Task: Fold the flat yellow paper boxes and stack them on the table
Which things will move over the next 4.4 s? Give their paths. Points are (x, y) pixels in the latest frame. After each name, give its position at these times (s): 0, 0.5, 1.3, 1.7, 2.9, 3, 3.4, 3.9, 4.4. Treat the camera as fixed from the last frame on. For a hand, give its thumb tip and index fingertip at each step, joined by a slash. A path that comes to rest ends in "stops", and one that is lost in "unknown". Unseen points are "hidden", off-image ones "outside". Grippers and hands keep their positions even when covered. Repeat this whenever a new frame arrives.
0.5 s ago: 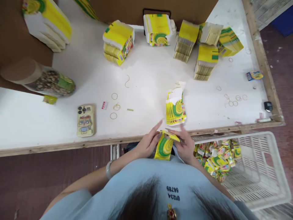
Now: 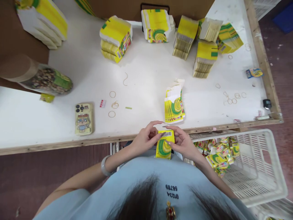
yellow paper box: (165, 144) (216, 146) (216, 162) (216, 162) (216, 162) (216, 162) (216, 162) hidden hidden
yellow paper box: (177, 105) (177, 102) (188, 115) (186, 119) (163, 145) (163, 144) (163, 144) hidden hidden
yellow paper box: hidden hidden hidden (172, 106) (172, 106) (172, 106) (172, 106) (174, 103) (182, 104)
left hand: (162, 134)/(165, 125) (178, 94)/(175, 79) (177, 121)/(182, 88) (180, 140)/(184, 112) (159, 134)/(167, 131) (161, 134)/(166, 131) (159, 135)/(167, 127) (177, 91)/(174, 84) (178, 89)/(180, 93)
right hand: (167, 143)/(165, 129) (218, 140)/(216, 135) (186, 112)/(185, 100) (185, 118)/(177, 108) (166, 148)/(166, 136) (165, 145)/(166, 132) (167, 142)/(163, 131) (231, 144)/(239, 141) (177, 104)/(188, 93)

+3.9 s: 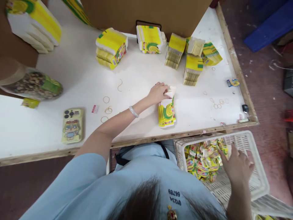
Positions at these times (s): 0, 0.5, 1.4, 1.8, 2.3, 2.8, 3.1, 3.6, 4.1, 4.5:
yellow paper box: (168, 108) (175, 108) (165, 130) (160, 149) (159, 146) (162, 148) (206, 146) (208, 155) (210, 164) (210, 164)
yellow paper box: hidden hidden (164, 107) (164, 107) (164, 107) (164, 107) (169, 108) (172, 101) (176, 123) (169, 123)
left hand: (171, 97)/(167, 91) (171, 95)/(173, 99) (163, 131)/(165, 124) (159, 142)/(161, 138) (159, 139)/(163, 131) (159, 138)/(166, 129) (169, 102)/(165, 93) (171, 88)/(170, 91) (175, 138)/(172, 107) (168, 131)/(171, 125)
right hand: (220, 146)/(227, 143) (171, 109)/(180, 99) (174, 123)/(180, 121) (167, 139)/(166, 139) (163, 148)/(161, 134) (167, 144)/(163, 138) (209, 138)/(206, 137) (193, 118)/(204, 107) (175, 121)/(169, 113) (180, 118)/(174, 119)

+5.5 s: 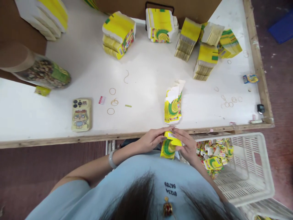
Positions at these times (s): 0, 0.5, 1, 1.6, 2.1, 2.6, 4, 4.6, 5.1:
yellow paper box: (174, 106) (174, 106) (174, 106) (174, 106) (174, 102) (180, 107) (187, 120) (175, 124) (166, 136)
left hand: (167, 135)/(174, 127) (168, 136)/(173, 124) (170, 138)/(177, 131) (169, 140)/(177, 129) (177, 92)/(173, 88) (176, 97)/(179, 97) (181, 137)/(185, 113) (173, 124)/(177, 123) (164, 134)/(166, 120)
right hand: (175, 146)/(172, 135) (174, 144)/(171, 132) (175, 146)/(173, 133) (175, 138)/(171, 133) (221, 144)/(230, 140) (176, 107)/(181, 99) (185, 117)/(179, 107) (187, 114)/(182, 114) (173, 129)/(174, 125)

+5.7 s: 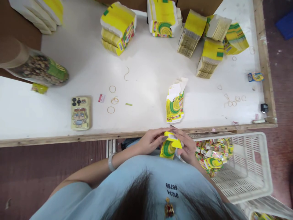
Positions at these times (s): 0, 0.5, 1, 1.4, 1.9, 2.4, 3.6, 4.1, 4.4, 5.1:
yellow paper box: (169, 146) (169, 146) (178, 143) (176, 145) hidden hidden hidden hidden hidden hidden
yellow paper box: (176, 105) (176, 105) (176, 105) (176, 105) (175, 101) (188, 103) (167, 138) (163, 143) (165, 144) (172, 144)
left hand: (167, 136)/(172, 130) (167, 137)/(173, 130) (184, 135)/(189, 124) (176, 133)/(179, 123) (177, 90)/(172, 86) (188, 91)/(187, 95) (164, 138)/(165, 120) (162, 136)/(164, 124) (162, 134)/(168, 126) (170, 124)/(175, 114)
right hand: (173, 149)/(172, 136) (173, 144)/(170, 131) (188, 135)/(186, 131) (180, 131)/(178, 128) (227, 139)/(247, 138) (185, 105)/(198, 91) (175, 135)/(177, 128) unknown

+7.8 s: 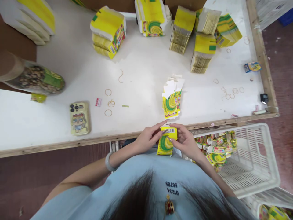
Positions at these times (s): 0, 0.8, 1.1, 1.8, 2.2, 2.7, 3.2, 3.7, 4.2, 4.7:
yellow paper box: (172, 101) (171, 100) (177, 100) (173, 112) (181, 115) (163, 133) (167, 141) (169, 141) (186, 136) hidden
yellow paper box: hidden hidden hidden hidden (171, 100) (171, 100) (171, 100) (171, 100) (171, 100) (172, 88)
left hand: (164, 131)/(169, 123) (172, 83)/(168, 83) (176, 79)/(170, 86) (167, 95)/(170, 99) (182, 128)/(187, 110) (158, 129)/(156, 114) (161, 133)/(163, 118) (165, 132)/(166, 130) (168, 101)/(166, 96) (171, 76)/(163, 82)
right hand: (169, 138)/(168, 127) (227, 136)/(241, 130) (187, 107)/(198, 95) (177, 109)/(177, 100) (191, 110)/(185, 103) (170, 129)/(171, 121) (172, 135)/(168, 129) (167, 141)/(166, 129) (193, 132)/(190, 127) (197, 117)/(205, 108)

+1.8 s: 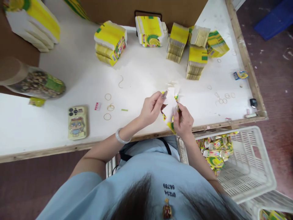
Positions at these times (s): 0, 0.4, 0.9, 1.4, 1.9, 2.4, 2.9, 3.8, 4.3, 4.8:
yellow paper box: (171, 114) (179, 117) (162, 135) (166, 143) (168, 143) (184, 138) hidden hidden hidden hidden
yellow paper box: hidden (169, 104) (169, 104) (169, 104) (169, 104) (169, 104) (170, 94) (173, 115) (164, 121) (162, 129)
left hand: (166, 99)/(168, 103) (179, 130)/(184, 113) (157, 132)/(155, 117) (160, 135)/(161, 121) (163, 135)/(164, 133) (167, 105)/(164, 101) (168, 82)/(161, 87) (173, 132)/(174, 107) (163, 119)/(166, 121) (158, 126)/(158, 110)
right hand: (175, 112)/(175, 104) (188, 113)/(182, 107) (168, 132)/(169, 124) (170, 137)/(167, 132) (166, 144)/(164, 132) (190, 135)/(187, 130) (194, 121)/(201, 111) (177, 115)/(171, 106) (172, 111)/(168, 114) (167, 123)/(166, 115)

